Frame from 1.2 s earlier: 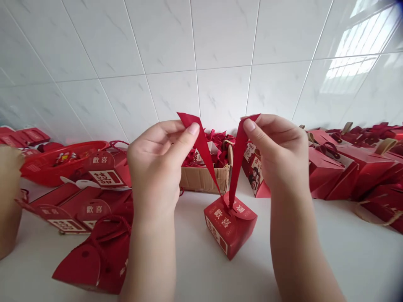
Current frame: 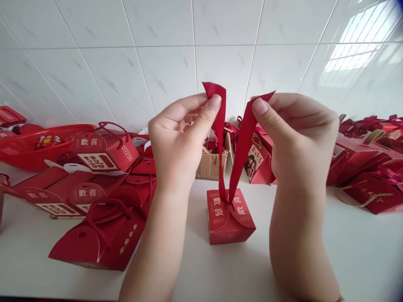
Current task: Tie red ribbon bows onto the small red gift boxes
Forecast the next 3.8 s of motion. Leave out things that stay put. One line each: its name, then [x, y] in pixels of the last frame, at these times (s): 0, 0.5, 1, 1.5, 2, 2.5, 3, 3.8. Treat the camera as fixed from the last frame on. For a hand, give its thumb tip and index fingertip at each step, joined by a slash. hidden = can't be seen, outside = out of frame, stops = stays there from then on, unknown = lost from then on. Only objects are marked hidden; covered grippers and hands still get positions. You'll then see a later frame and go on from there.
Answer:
small red gift box: [230, 216] [228, 217] [229, 222] [233, 224] [233, 221] [235, 219] [236, 217] [252, 253]
red satin ribbon: [228, 198] [227, 196] [229, 203] [252, 212] [248, 209] [249, 205] [234, 203] [249, 224]
right hand: [257, 105]/[260, 107] [256, 106]/[251, 109] [266, 101]/[262, 114] [298, 141]/[302, 150] [286, 181]/[288, 188] [304, 175]/[304, 179] [298, 176]/[298, 181] [365, 115]/[366, 120]

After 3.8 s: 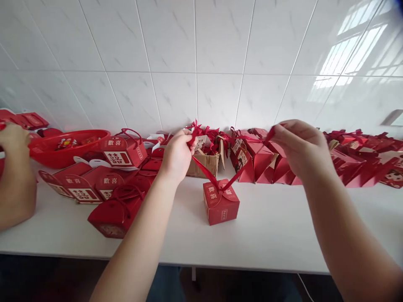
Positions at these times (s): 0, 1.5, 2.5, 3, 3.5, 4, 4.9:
red satin ribbon: [221, 188] [212, 184] [202, 192] [216, 194] [216, 194] [229, 199] [219, 189]
left hand: [192, 137]/[193, 139] [218, 141]/[214, 140] [189, 175]/[187, 176] [198, 193]/[193, 197] unknown
right hand: [276, 129]/[278, 132] [213, 203]/[213, 189] [214, 203]/[213, 188] [235, 200]/[239, 203] [236, 213]/[241, 214] [233, 200]/[237, 210] [222, 190]/[221, 188]

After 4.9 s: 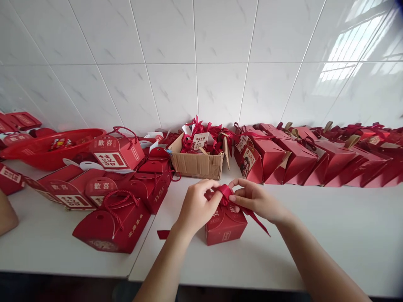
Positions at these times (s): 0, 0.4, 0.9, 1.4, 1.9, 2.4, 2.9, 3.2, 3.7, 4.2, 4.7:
small red gift box: [225, 220] [222, 222] [219, 219] [218, 222] [219, 230] [220, 224] [220, 223] [220, 223] [219, 224] stops
red satin ribbon: [225, 195] [222, 195] [222, 199] [221, 199] [232, 219] [225, 193] [223, 195] [222, 196] [219, 197] stops
left hand: [222, 189]/[225, 191] [220, 194]/[222, 193] [211, 201]/[202, 203] [210, 204]/[200, 217] [224, 199]/[220, 215] [239, 169]/[237, 174] [217, 196]/[216, 196] [220, 202]/[217, 200] [221, 202]/[218, 200] [220, 202]/[216, 204] [216, 198]/[213, 190]
right hand: [230, 197]/[228, 193] [223, 200]/[227, 210] [223, 203]/[218, 206] [222, 199]/[220, 206] [220, 202]/[217, 206] [221, 202]/[233, 214] [222, 198]/[226, 212] [222, 197]/[222, 204] [222, 200]/[226, 198] [218, 209]/[217, 206] [221, 202]/[222, 213]

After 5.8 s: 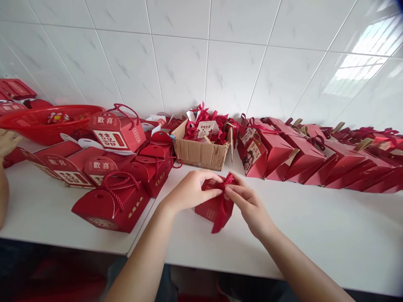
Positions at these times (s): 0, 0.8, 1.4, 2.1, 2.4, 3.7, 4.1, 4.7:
red satin ribbon: [225, 191] [221, 189] [221, 190] [216, 195] stops
left hand: [221, 190]/[224, 184] [213, 190]/[219, 188] [214, 191]/[220, 184] [210, 184]/[218, 189] [211, 184]/[214, 192] [216, 184]/[215, 191] [216, 193]/[215, 195] [217, 186]/[215, 194]
right hand: [226, 188]/[220, 197] [234, 188]/[233, 180] [229, 188]/[214, 191] [233, 188]/[213, 199] [232, 188]/[213, 200] stops

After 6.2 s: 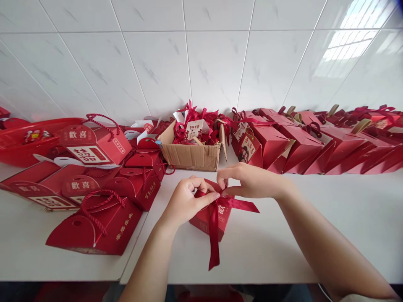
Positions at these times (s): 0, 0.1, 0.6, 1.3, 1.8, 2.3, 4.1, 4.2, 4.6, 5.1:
right hand: [227, 193]/[225, 194] [226, 193]/[226, 194] [232, 187]/[229, 190] [228, 182]/[221, 182] [232, 188]/[235, 185] [240, 201]/[257, 209] [246, 255]/[248, 269] [232, 199]/[222, 195] [223, 188]/[222, 188] [224, 183]/[223, 185]

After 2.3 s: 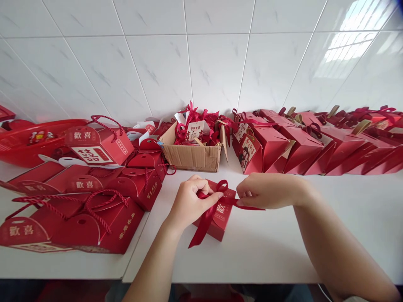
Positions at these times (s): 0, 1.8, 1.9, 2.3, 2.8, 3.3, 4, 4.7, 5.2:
small red gift box: [215, 212] [213, 213] [212, 214] [214, 213] [214, 213] [209, 214] [210, 214] [210, 212] [207, 215]
red satin ribbon: [223, 195] [220, 201] [219, 201] [221, 200] [220, 201] [213, 199] [213, 202] [214, 198] [209, 202]
left hand: [219, 194]/[199, 198] [220, 194]/[199, 199] [220, 194]/[200, 199] [220, 195]/[199, 199] [220, 197]/[199, 200] [211, 179]/[211, 194] [208, 178]/[210, 190] [203, 175]/[208, 184] [208, 186]/[199, 197]
right hand: [240, 201]/[257, 209] [246, 254]/[249, 267] [232, 199]/[223, 195] [223, 188]/[223, 189] [224, 183]/[224, 185] [218, 196]/[213, 194] [211, 203]/[215, 203] [215, 192]/[213, 191] [212, 201]/[213, 203]

